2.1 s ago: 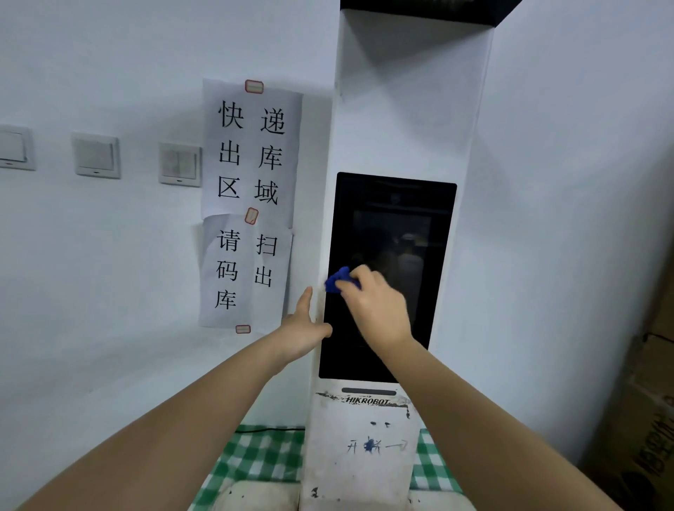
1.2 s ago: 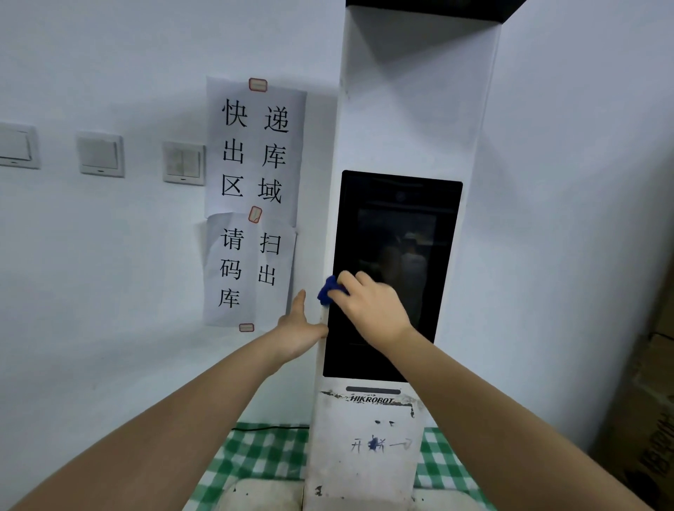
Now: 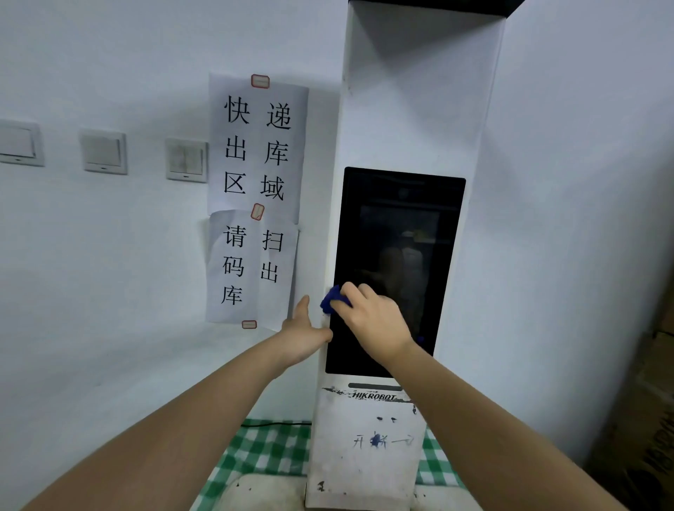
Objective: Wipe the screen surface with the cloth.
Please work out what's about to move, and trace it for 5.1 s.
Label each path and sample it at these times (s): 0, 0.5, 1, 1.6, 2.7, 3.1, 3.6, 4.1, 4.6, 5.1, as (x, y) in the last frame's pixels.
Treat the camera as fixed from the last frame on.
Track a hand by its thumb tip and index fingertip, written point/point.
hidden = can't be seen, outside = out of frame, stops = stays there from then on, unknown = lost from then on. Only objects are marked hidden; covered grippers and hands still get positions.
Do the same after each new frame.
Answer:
small blue cloth: (333, 298) (330, 294) (347, 281) (354, 299) (384, 298) (399, 297) (411, 313) (427, 308) (439, 299) (456, 286)
left hand: (327, 331)/(306, 292) (332, 326)/(308, 287) (338, 325)/(309, 287) (348, 326)/(318, 286) (353, 331)/(323, 291) (355, 331)/(325, 291) (361, 336)/(331, 294) (361, 336)/(328, 294) (357, 338)/(323, 298) (356, 338)/(323, 298)
right hand: (363, 326)/(347, 307) (359, 316)/(346, 303) (367, 311)/(356, 289) (381, 325)/(369, 310) (406, 329)/(392, 304) (414, 330)/(404, 304) (441, 338)/(423, 320) (467, 331)/(440, 312) (453, 327)/(445, 305) (462, 293)/(460, 285)

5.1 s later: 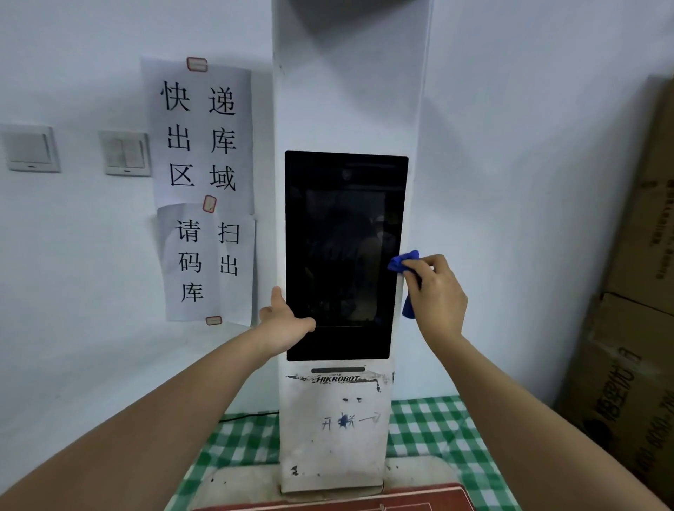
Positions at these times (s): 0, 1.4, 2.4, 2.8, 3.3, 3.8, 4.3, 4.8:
small blue cloth: (405, 263) (393, 271) (348, 296) (342, 285) (338, 239) (325, 232) (302, 233) (364, 230)
left hand: (309, 323)/(276, 286) (314, 332)/(277, 287) (313, 338)/(278, 287) (310, 339)/(277, 287) (308, 339)/(276, 288) stops
right hand: (411, 270)/(409, 262) (397, 283)/(396, 271) (348, 308)/(351, 295) (340, 299)/(342, 285) (338, 250)/(342, 240) (323, 248)/(327, 233) (305, 250)/(308, 235) (365, 242)/(367, 228)

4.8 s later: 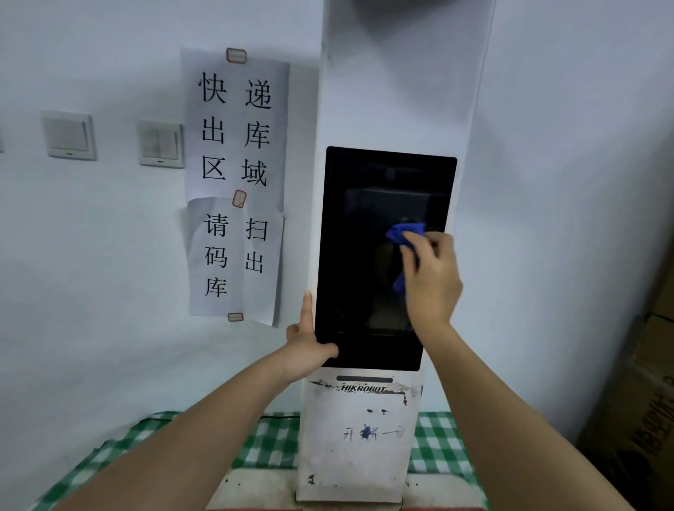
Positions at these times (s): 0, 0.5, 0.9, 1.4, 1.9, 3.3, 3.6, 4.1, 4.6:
small blue cloth: (405, 234) (361, 235) (432, 244) (430, 244) (439, 256) (339, 267) (320, 313) (314, 320) (336, 298)
left hand: (336, 347)/(309, 291) (335, 345)/(307, 288) (337, 345)/(309, 288) (337, 347)/(309, 290) (336, 346)/(309, 289) (327, 352)/(309, 289) (315, 353)/(318, 311) (316, 364)/(308, 331) (324, 364)/(311, 338)
right hand: (406, 247)/(408, 232) (358, 253)/(362, 235) (432, 253)/(437, 242) (431, 254)/(431, 242) (444, 264)/(447, 252) (347, 287)/(347, 269) (345, 335)/(327, 316) (342, 345)/(323, 321) (342, 317)/(341, 299)

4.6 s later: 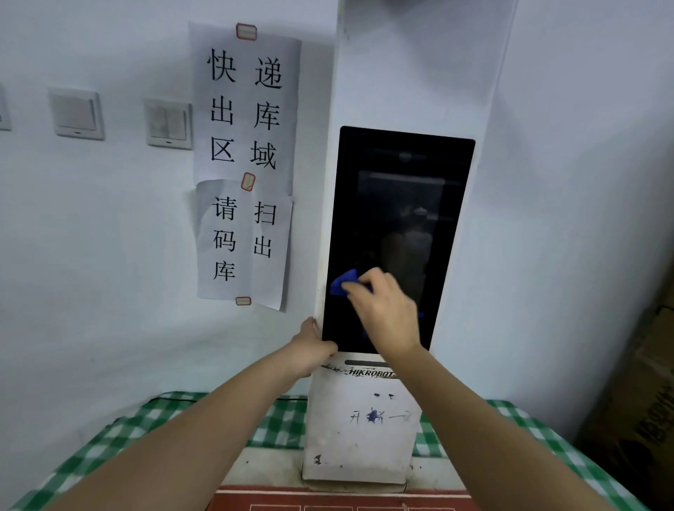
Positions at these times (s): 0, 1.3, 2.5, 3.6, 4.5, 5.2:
small blue cloth: (345, 282) (377, 281) (400, 292) (407, 310) (428, 320) (438, 311)
left hand: (333, 347)/(320, 322) (343, 339)/(312, 301) (354, 337)/(315, 293) stops
right hand: (351, 301)/(350, 284) (386, 296)/(380, 282) (413, 315)/(407, 296) (431, 346)/(415, 316) (439, 338)/(434, 326) (444, 322)/(441, 312)

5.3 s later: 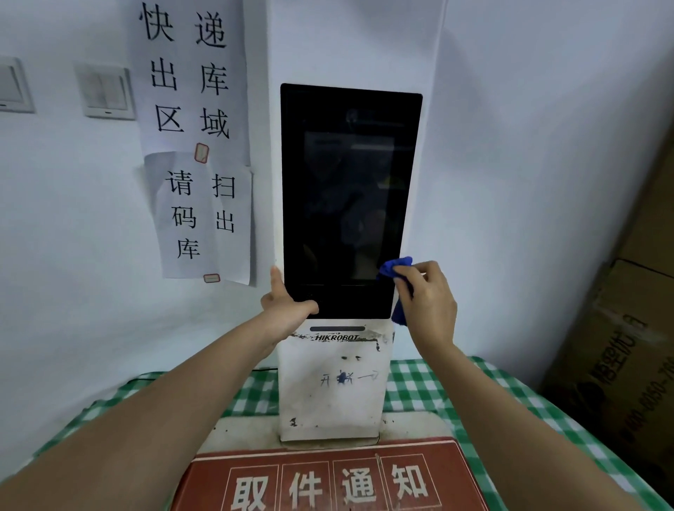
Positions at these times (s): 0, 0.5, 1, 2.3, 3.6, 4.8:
small blue cloth: (397, 269) (389, 273) (375, 276) (347, 314) (333, 289) (321, 281)
left hand: (315, 304)/(275, 266) (316, 308)/(274, 265) (316, 309)/(274, 265) (305, 311)/(273, 267) (301, 320)/(272, 278) (296, 324)/(273, 281)
right hand: (401, 278)/(400, 267) (394, 283)/(393, 272) (381, 287)/(381, 276) (357, 334)/(352, 316) (350, 309)/(339, 292) (337, 300)/(327, 284)

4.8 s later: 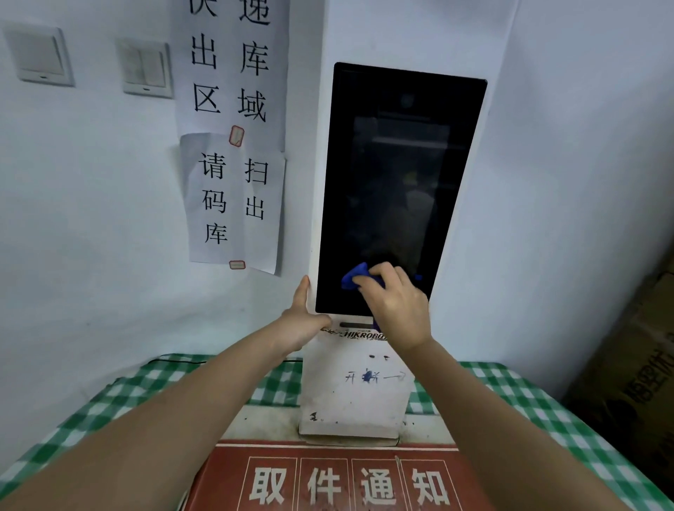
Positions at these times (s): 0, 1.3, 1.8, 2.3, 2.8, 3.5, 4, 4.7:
small blue cloth: (356, 276) (328, 275) (324, 280) (315, 288) (355, 316) (424, 286) (325, 279) (397, 283)
left hand: (329, 319)/(305, 272) (322, 329)/(303, 283) (316, 330)/(298, 285) (310, 328)/(289, 283) (316, 333)/(294, 286) (331, 329)/(306, 284) stops
right hand: (371, 297)/(363, 279) (346, 301)/(334, 278) (345, 302)/(333, 281) (344, 305)/(324, 291) (379, 322)/(365, 317) (427, 300)/(429, 288) (339, 312)/(333, 287) (422, 320)/(405, 289)

